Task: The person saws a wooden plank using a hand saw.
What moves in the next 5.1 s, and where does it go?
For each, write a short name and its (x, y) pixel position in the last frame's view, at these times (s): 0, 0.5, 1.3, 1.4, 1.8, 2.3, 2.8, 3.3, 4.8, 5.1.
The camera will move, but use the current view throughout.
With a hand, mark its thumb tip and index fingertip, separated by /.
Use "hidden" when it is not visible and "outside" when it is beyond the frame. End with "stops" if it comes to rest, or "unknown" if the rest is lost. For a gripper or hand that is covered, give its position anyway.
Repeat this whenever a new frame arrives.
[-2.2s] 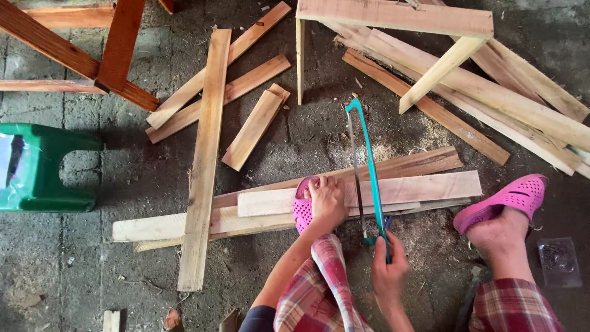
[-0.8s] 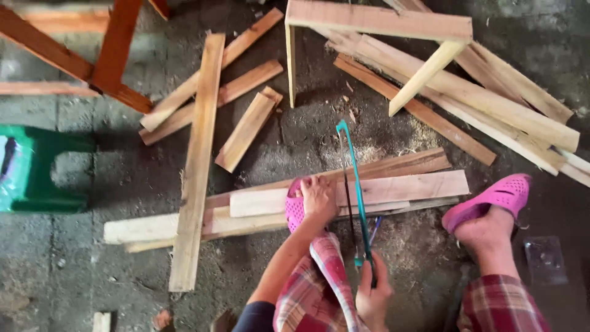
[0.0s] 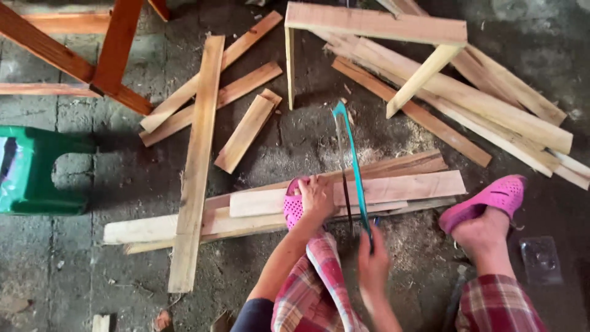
teal hacksaw: (357, 173) (360, 181) (361, 204) (354, 203) (359, 219) (364, 220) (368, 228) (360, 188) (352, 195) (350, 185)
left hand: (336, 204)/(328, 184) (338, 204)/(326, 181) (339, 203)/(327, 188) (341, 203)/(325, 184) (330, 196)/(325, 184) (331, 201)/(324, 184) (329, 192)/(326, 183) (328, 196)/(322, 185) (327, 191)/(321, 188) (325, 189)/(321, 183)
right hand: (364, 238)/(368, 223) (366, 243)/(369, 231) (366, 266)/(375, 248) (364, 269)/(372, 248) (369, 290)/(377, 271) (375, 291)/(384, 272) (373, 302)/(383, 287) (364, 253)/(372, 236) (361, 261)/(368, 245) (359, 247)/(364, 230)

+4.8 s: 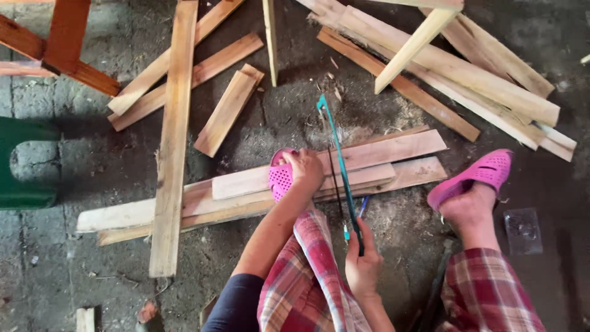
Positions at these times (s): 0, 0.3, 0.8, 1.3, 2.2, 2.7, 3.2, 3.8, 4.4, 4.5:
teal hacksaw: (343, 171) (340, 160) (339, 146) (340, 152) (338, 150) (342, 151) (342, 149) (345, 149) (346, 145) (346, 144)
left hand: (316, 167)/(310, 164) (314, 165)/(310, 159) (319, 166)/(312, 158) (319, 172)/(310, 157) (320, 176)/(313, 159) (317, 176)/(311, 163) (309, 178)/(301, 162) (308, 179)/(306, 163) (320, 181)/(306, 167) (320, 182)/(305, 166)
right hand: (352, 237)/(359, 221) (350, 223)/(355, 206) (349, 208)/(355, 191) (349, 215)/(356, 197) (345, 213)/(352, 195) (352, 212)/(357, 193) (353, 203)/(357, 187) (355, 204)/(358, 186) (354, 194)/(357, 180) (354, 196)/(357, 181)

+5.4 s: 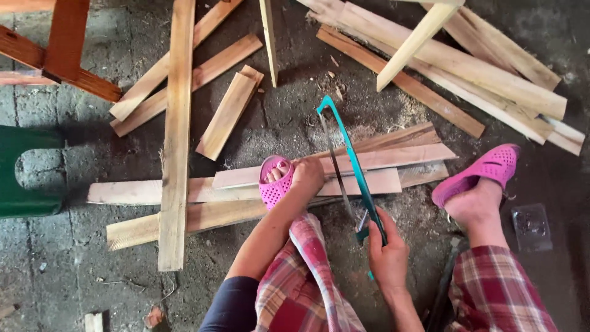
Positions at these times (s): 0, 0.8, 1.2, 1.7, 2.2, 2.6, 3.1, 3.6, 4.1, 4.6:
teal hacksaw: (356, 168) (343, 166) (346, 168) (348, 187) (346, 186) (347, 187) (345, 191) (359, 187) (358, 186) (344, 187)
pale pinkish wooden plank: (334, 165) (336, 165) (335, 164) (334, 173) (332, 173) (331, 174) (331, 176) (347, 173) (327, 189) (326, 170)
left hand: (325, 175)/(308, 162) (320, 173)/(312, 160) (324, 179)/(309, 161) (317, 173)/(317, 168) (327, 187)/(323, 164) (327, 187)/(318, 168) (308, 190)/(311, 165) (332, 179)/(331, 163) (246, 218)/(235, 180) (246, 208)/(238, 176)
right hand: (372, 228)/(377, 210) (355, 234)/(360, 213) (358, 240)/(363, 218) (363, 261)/(369, 244) (363, 256)/(369, 239) (363, 259)/(370, 244) (362, 262)/(369, 247) (365, 257)/(361, 251) (493, 183)/(471, 190) (356, 253)/(355, 248)

